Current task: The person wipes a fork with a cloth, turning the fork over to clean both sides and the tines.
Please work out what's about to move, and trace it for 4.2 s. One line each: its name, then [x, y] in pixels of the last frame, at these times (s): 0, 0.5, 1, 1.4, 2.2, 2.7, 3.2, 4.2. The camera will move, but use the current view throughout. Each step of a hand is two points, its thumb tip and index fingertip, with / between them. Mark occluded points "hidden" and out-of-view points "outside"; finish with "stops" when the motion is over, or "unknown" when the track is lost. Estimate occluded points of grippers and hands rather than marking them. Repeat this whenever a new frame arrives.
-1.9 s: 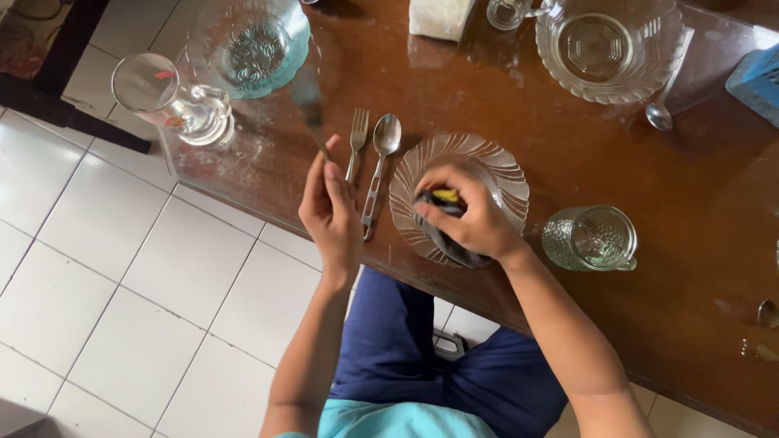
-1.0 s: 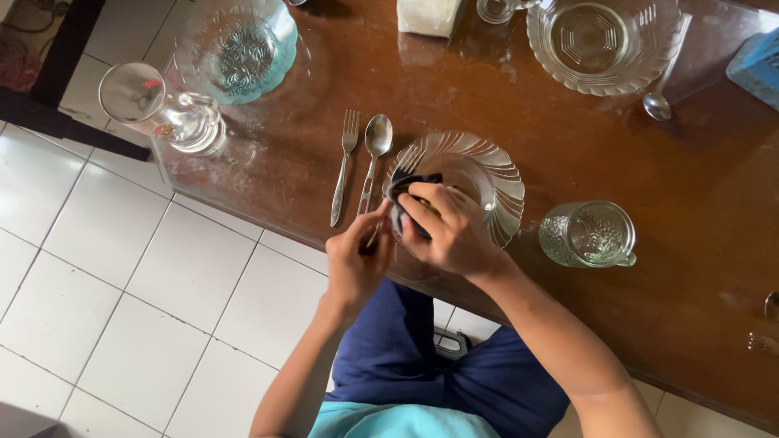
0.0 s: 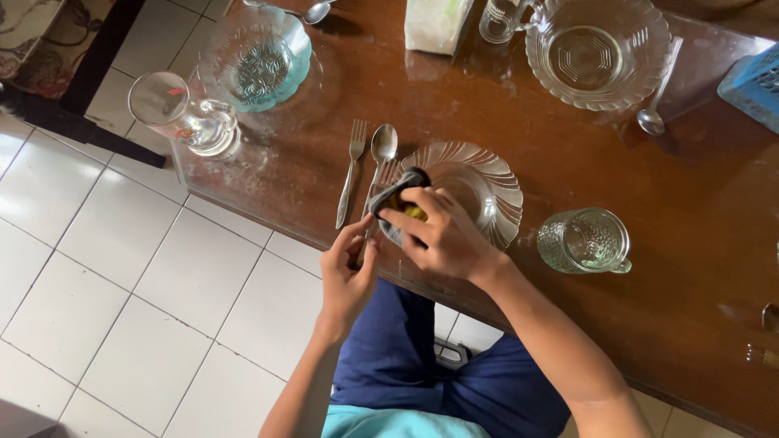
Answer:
metal fork: [369, 231] [367, 227] [377, 232] [384, 227] [375, 236] [383, 225] [367, 211] [417, 213]
grey and yellow cloth: [402, 202] [451, 181] [412, 176] [423, 177] [415, 179] [424, 190] [444, 193] [455, 201]
left hand: [375, 240]/[372, 215] [372, 242]/[366, 212] [382, 237]/[383, 211] [383, 239]/[386, 217] [376, 240]/[381, 221] [376, 240]/[382, 222] [360, 226]/[360, 209] [408, 226]/[406, 210]
right hand: [403, 234]/[385, 215] [458, 169]/[479, 145] [399, 221]/[387, 206] [399, 209]/[392, 195] [410, 209]/[391, 195] [433, 199]/[433, 170] [455, 180]/[461, 158] [462, 176]/[457, 169]

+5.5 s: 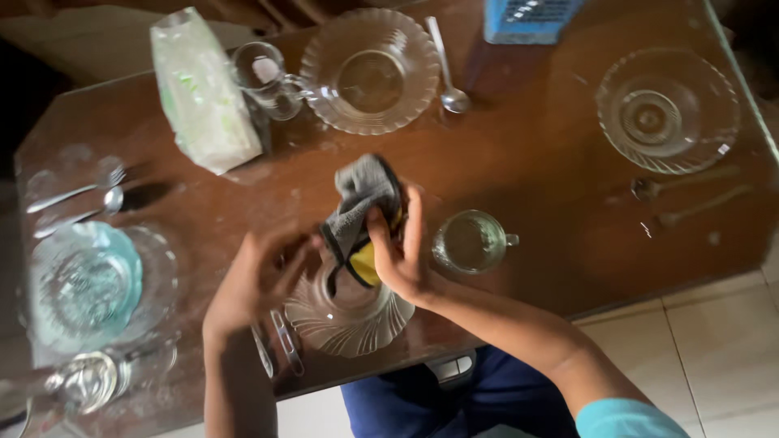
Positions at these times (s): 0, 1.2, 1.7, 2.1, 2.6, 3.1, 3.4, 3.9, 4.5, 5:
metal fork: hidden [329, 192] [327, 212] [315, 213] [351, 230] [359, 229] [351, 217] [341, 235] [296, 217] [281, 209]
grey and yellow cloth: [362, 219] [341, 180] [341, 192] [350, 162] [361, 179] [367, 187] [386, 173] [360, 204] [356, 188] [304, 231]
left hand: [314, 248]/[325, 241] [331, 233]/[331, 212] [326, 229]/[325, 218] [320, 227]/[318, 211] [350, 246]/[347, 236] [357, 245]/[355, 231] [349, 238]/[344, 222] [342, 244]/[336, 246] [299, 215]/[295, 211] [286, 211]/[285, 208]
right hand: [371, 215]/[401, 176] [338, 218]/[320, 189] [349, 218]/[328, 196] [357, 192]/[336, 169] [353, 177]/[344, 144] [378, 177]/[351, 154] [388, 153]/[375, 122] [366, 194]/[351, 165] [359, 186]/[367, 149] [315, 278]/[293, 241]

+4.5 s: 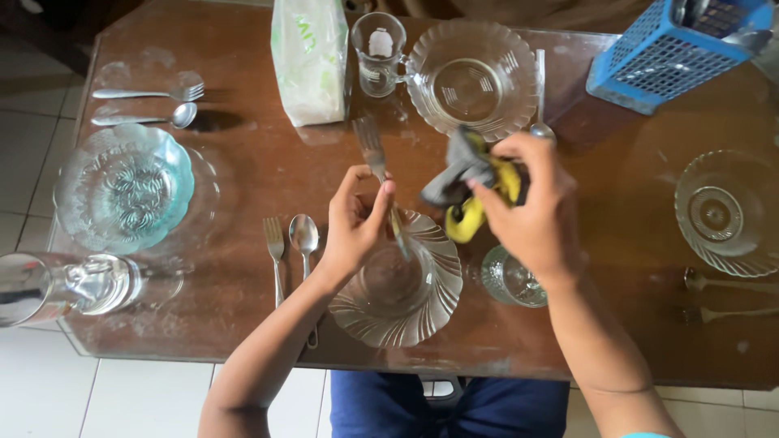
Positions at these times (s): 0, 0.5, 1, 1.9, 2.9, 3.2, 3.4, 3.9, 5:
metal fork: [386, 189] [373, 176] [347, 186] [342, 262] [384, 178] [418, 187] [423, 195] [433, 201] [424, 226]
grey and yellow cloth: [472, 180] [405, 205] [413, 274] [423, 313] [464, 232] [437, 217] [444, 205] [484, 171] [474, 187]
left hand: [390, 188]/[385, 183] [379, 180]/[376, 177] [330, 161]/[334, 156] [367, 269]/[362, 242] [387, 200]/[396, 186] [405, 222]/[409, 167] [412, 231]/[427, 184] [413, 234]/[430, 197] [421, 234]/[427, 219]
right hand: [472, 179]/[503, 146] [398, 253]/[394, 211] [416, 271]/[404, 252] [402, 297]/[389, 268] [448, 221]/[462, 187] [432, 220]/[424, 199] [447, 191]/[443, 173] [474, 170]/[483, 159] [465, 191]/[482, 166]

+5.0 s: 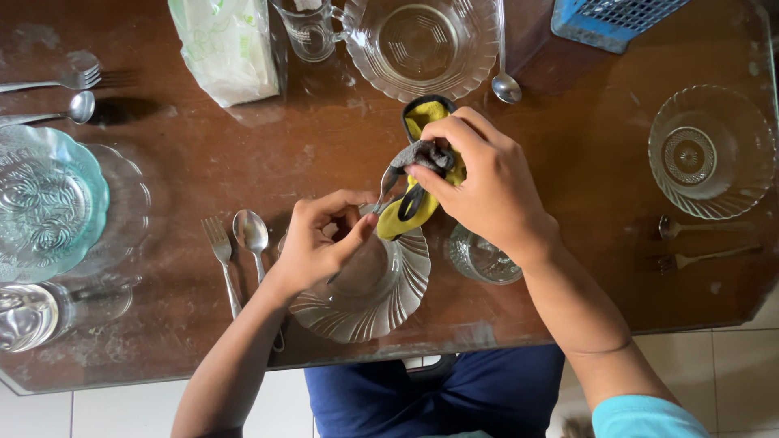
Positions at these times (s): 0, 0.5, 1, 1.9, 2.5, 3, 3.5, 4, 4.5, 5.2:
metal fork: [376, 209] [370, 195] [331, 163] [332, 123] [396, 171] [397, 183] [403, 168] [391, 181] [358, 169] [331, 177]
grey and yellow cloth: [421, 164] [415, 175] [415, 216] [417, 160] [408, 183] [414, 185] [479, 137] [438, 144] [429, 191] [400, 210]
left hand: [374, 219]/[378, 202] [364, 209]/[362, 181] [319, 176]/[334, 159] [342, 185]/[340, 151] [370, 215]/[374, 199] [363, 225]/[376, 196] [361, 211]/[370, 190] [357, 212]/[364, 191] [313, 164]/[318, 167] [297, 163]/[323, 163]
right hand: [412, 169]/[427, 141] [409, 171]/[426, 149] [407, 186]/[423, 181] [416, 163]/[426, 142] [402, 172]/[398, 165] [414, 170]/[416, 161] [498, 96]/[506, 86] [453, 138]/[465, 114] [433, 171]/[435, 155] [406, 212]/[402, 195]

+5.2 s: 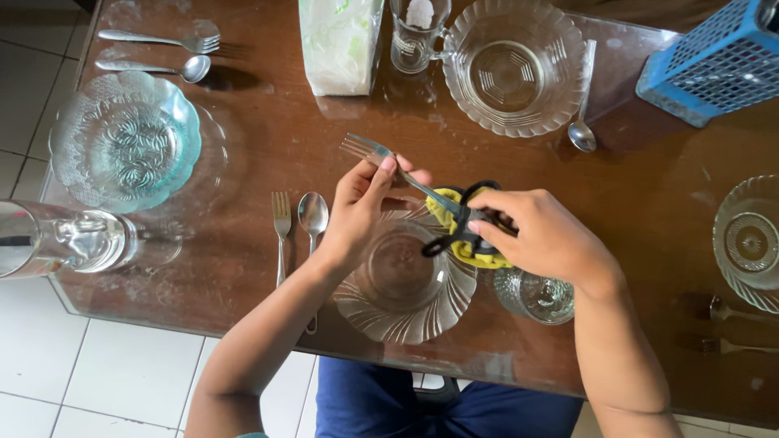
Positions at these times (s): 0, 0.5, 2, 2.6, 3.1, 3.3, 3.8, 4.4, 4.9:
metal fork: [411, 181] [355, 172] [393, 248] [364, 289] [363, 326] [359, 324] [362, 316] [373, 288] [376, 291]
grey and yellow cloth: [469, 227] [476, 216] [455, 208] [414, 243] [402, 258] [389, 267] [391, 267] [414, 268] [420, 264]
left hand: [385, 162]/[406, 167] [350, 149]/[375, 160] [420, 204]/[418, 217] [385, 238]/[390, 222] [377, 280]/[381, 246] [366, 280]/[374, 250] [362, 269]/[375, 257] [379, 284]/[385, 292] [382, 294]/[376, 292]
right hand: [475, 230]/[474, 214] [478, 216]/[483, 192] [451, 239]/[476, 173] [412, 285]/[398, 255] [412, 279]/[381, 268] [389, 306]/[364, 274] [377, 294]/[383, 234] [399, 277]/[401, 247] [406, 269]/[409, 244]

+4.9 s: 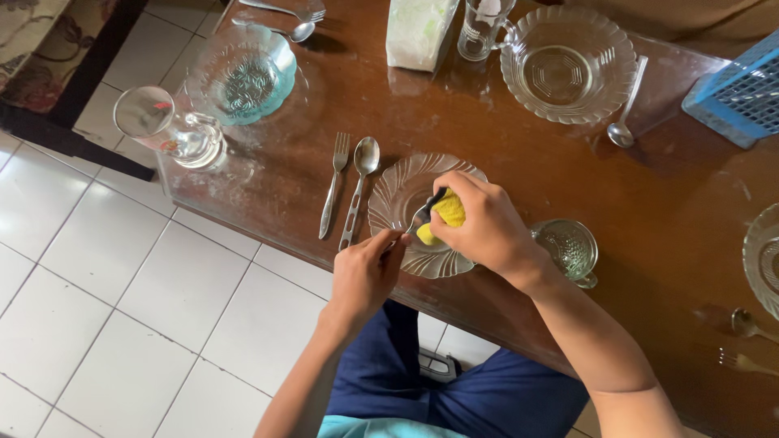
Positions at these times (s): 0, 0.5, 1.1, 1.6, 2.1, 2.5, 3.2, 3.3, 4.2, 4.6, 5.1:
metal fork: [402, 237] [392, 235] [396, 235] [389, 240] [391, 240] [374, 232] [391, 251] [393, 247] [387, 240] stops
grey and yellow cloth: [444, 212] [446, 209] [432, 203] [427, 192] [436, 186] [446, 188] [415, 228] [431, 212] [429, 228] [426, 239] [421, 243]
left hand: [406, 241]/[402, 239] [386, 246]/[383, 246] [393, 251]/[396, 227] [390, 252]/[388, 239] [387, 250]/[391, 238] [376, 240]/[378, 227] [372, 243]/[398, 236] [364, 245]/[396, 237] [385, 250]/[388, 237] stops
right hand: [432, 215]/[439, 191] [436, 204]/[442, 183] [424, 208]/[433, 189] [435, 208]/[424, 189] [436, 201]/[425, 185] [445, 197]/[439, 180] [407, 229]/[402, 207] [420, 209]/[417, 190] [416, 205]/[416, 196] [415, 201]/[418, 197] [413, 210]/[415, 209]

